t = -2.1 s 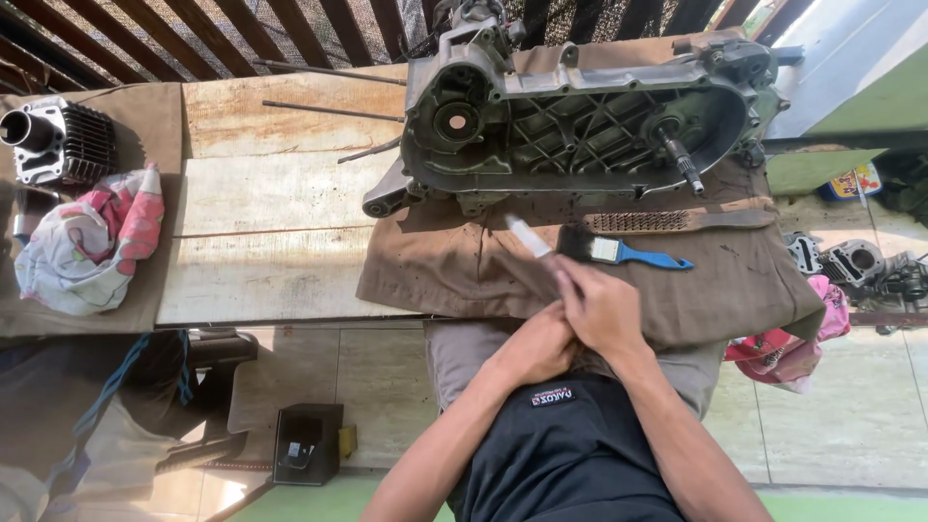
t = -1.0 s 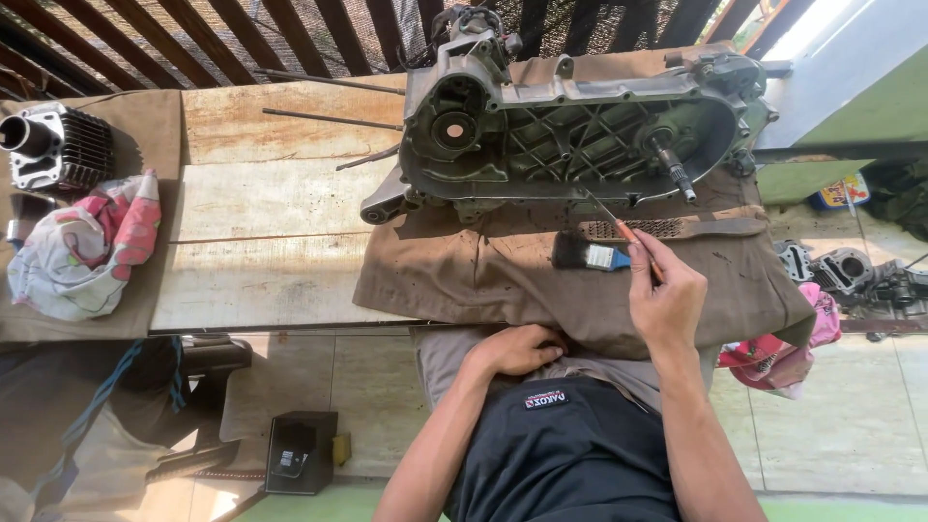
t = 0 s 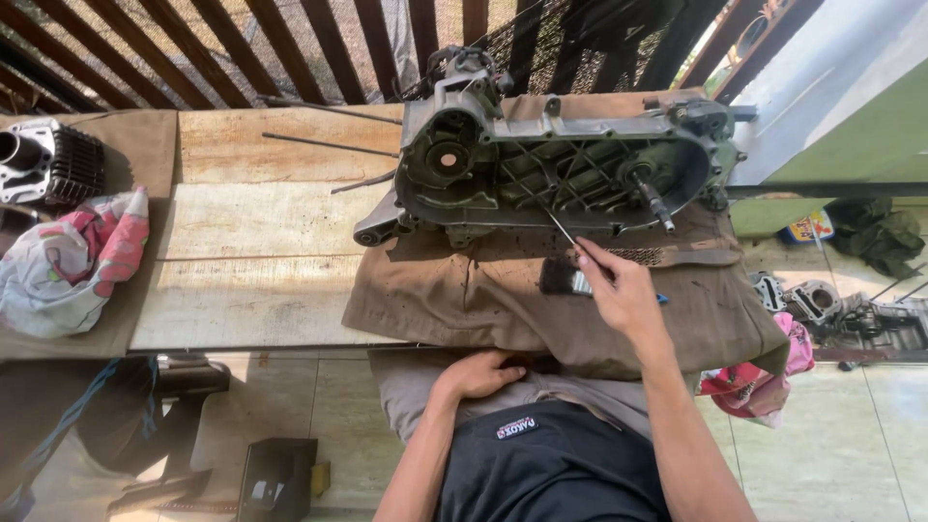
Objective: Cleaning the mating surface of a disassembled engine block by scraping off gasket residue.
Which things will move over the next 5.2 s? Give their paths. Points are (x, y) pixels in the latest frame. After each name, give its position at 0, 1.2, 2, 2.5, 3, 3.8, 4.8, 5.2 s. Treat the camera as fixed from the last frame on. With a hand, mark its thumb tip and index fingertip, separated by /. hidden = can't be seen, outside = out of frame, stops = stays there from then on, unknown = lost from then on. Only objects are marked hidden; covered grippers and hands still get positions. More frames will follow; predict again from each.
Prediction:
knife with a reddish-brown handle: (574, 245) (566, 234) (550, 244) (551, 249) (558, 240) (566, 239) (567, 243) (571, 229)
right hand: (585, 265)/(576, 245) (564, 241)/(557, 234) (552, 265)/(548, 242) (547, 266)/(544, 238) (552, 253)/(543, 231) (566, 251)/(557, 233) (569, 256)/(561, 241) (572, 236)/(561, 225)

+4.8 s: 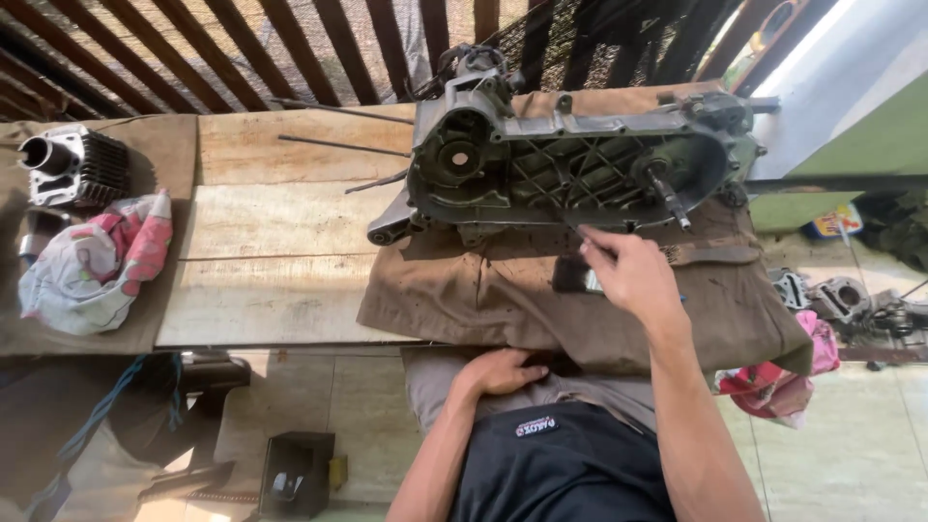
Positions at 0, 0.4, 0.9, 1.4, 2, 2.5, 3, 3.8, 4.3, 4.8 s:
knife with a reddish-brown handle: (586, 239) (590, 225) (579, 230) (596, 226) (580, 228) (569, 228) (578, 229) (581, 225) (593, 238) (572, 239)
right hand: (588, 252)/(580, 237) (591, 232)/(579, 221) (590, 235)/(579, 225) (606, 235)/(596, 224) (591, 236)/(580, 226) (575, 240)/(565, 224) (580, 236)/(569, 222) (586, 231)/(570, 217) (601, 258)/(592, 237) (583, 253)/(574, 237)

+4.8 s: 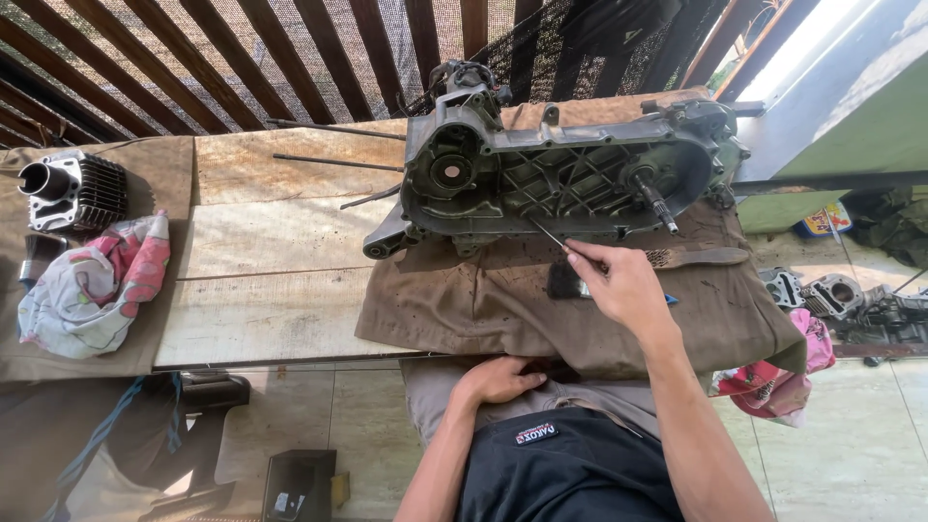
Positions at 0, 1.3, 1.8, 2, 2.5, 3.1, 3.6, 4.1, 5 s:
knife with a reddish-brown handle: (566, 249) (552, 252) (533, 256) (543, 260) (544, 250) (551, 251) (557, 251) (536, 255) (541, 259)
right hand: (576, 262)/(567, 247) (543, 258)/(535, 241) (519, 263)/(517, 259) (537, 263)/(544, 260) (540, 244)/(549, 242) (551, 248)/(560, 250) (554, 247)/(565, 257) (529, 255)/(539, 257) (542, 258)/(555, 263)

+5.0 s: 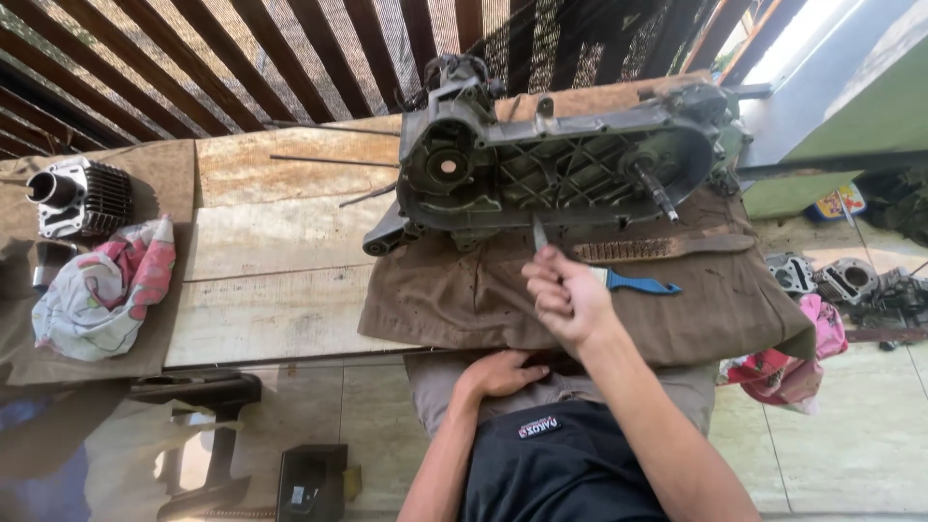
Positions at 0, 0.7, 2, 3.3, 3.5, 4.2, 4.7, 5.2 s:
right hand: (545, 251)/(557, 256) (544, 247)/(555, 248) (562, 241)/(565, 238) (545, 242)/(550, 238) (566, 237)/(570, 235) (558, 241)/(562, 236) (564, 240)/(568, 235) (557, 242)/(560, 237)

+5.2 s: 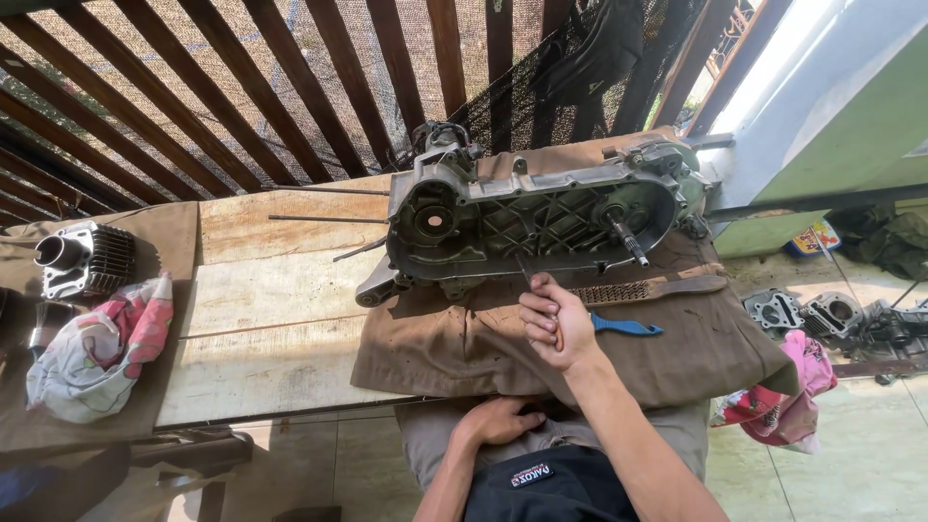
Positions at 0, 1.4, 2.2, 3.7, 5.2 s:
right hand: (539, 286)/(541, 282) (547, 295)/(551, 291) (530, 299)/(530, 300) (526, 298)/(519, 289) (550, 277)/(554, 272)

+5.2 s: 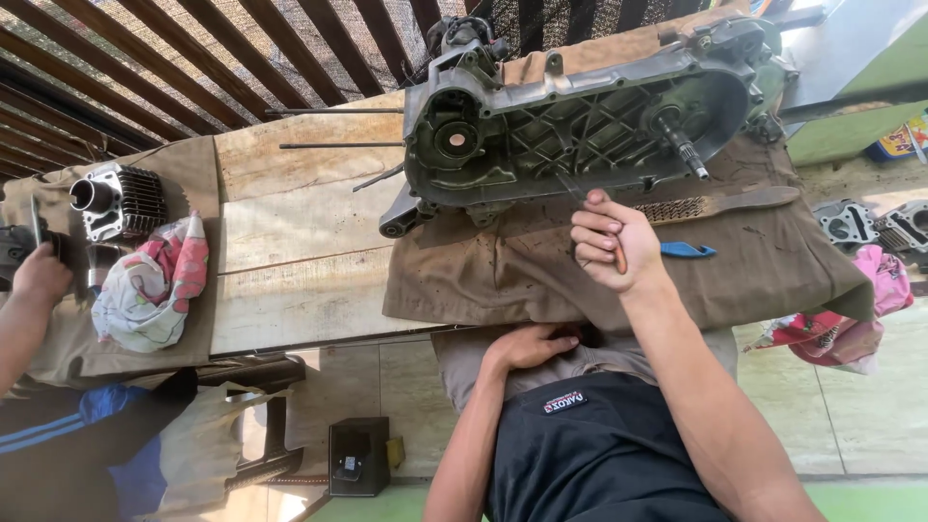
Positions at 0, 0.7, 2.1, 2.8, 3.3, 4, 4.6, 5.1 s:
knife with a reddish-brown handle: (592, 216) (567, 216) (595, 220) (581, 220) (581, 217) (592, 230) (646, 228) (590, 216)
right hand: (590, 201)/(596, 195) (563, 214)/(551, 198) (587, 203)/(594, 198) (572, 214)/(565, 206) (568, 206)/(567, 191) (606, 239)/(603, 200) (645, 253)/(643, 230) (588, 224)/(576, 213)

